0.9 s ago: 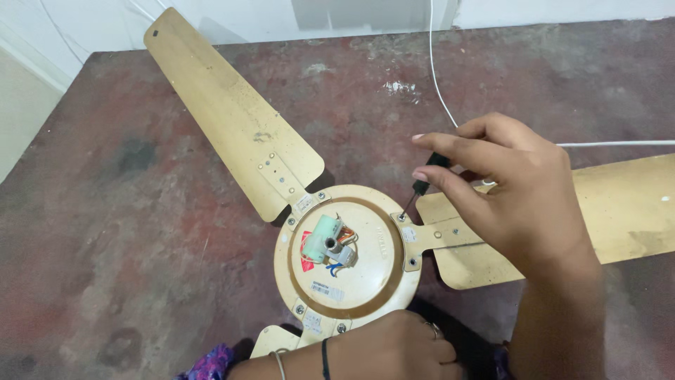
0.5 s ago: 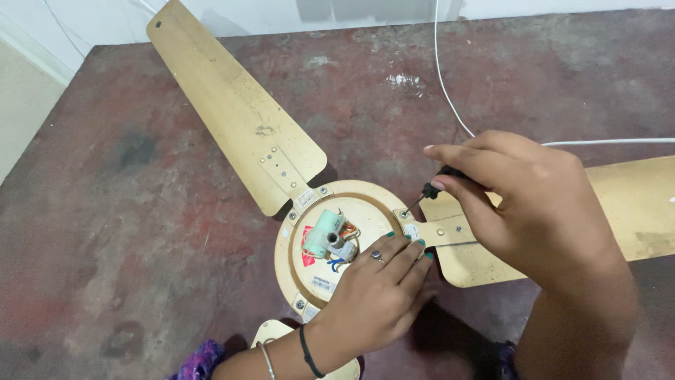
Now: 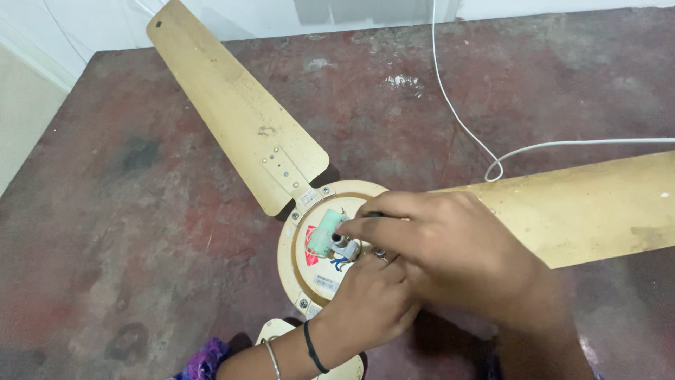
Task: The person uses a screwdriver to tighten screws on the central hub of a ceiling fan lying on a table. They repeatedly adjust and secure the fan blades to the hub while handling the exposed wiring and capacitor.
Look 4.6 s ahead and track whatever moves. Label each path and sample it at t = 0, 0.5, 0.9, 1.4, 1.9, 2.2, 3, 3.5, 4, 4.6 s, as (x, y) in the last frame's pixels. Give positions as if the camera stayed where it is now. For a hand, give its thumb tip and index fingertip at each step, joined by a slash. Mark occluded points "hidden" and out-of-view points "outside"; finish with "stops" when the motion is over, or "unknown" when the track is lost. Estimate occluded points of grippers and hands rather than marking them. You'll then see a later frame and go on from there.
black-handled screwdriver: (374, 215) (435, 163) (455, 150) (362, 152) (401, 187) (444, 184) (461, 169) (459, 164) (441, 189) (438, 181)
left hand: (419, 303)/(428, 271) (424, 296)/(429, 264) (426, 296)/(427, 266) (424, 301)/(424, 275) (426, 295)/(430, 266) (431, 296)/(434, 267) (429, 300)/(432, 266) (432, 298)/(432, 265) (429, 294)/(434, 266) (427, 294)/(431, 265)
right hand: (392, 246)/(348, 223) (442, 127)/(451, 112) (453, 134)/(467, 118) (360, 165)/(351, 155) (392, 169)/(394, 171) (442, 169)/(450, 150) (470, 141)/(477, 118) (467, 143)/(464, 103) (435, 195)/(437, 173) (442, 142)/(446, 140)

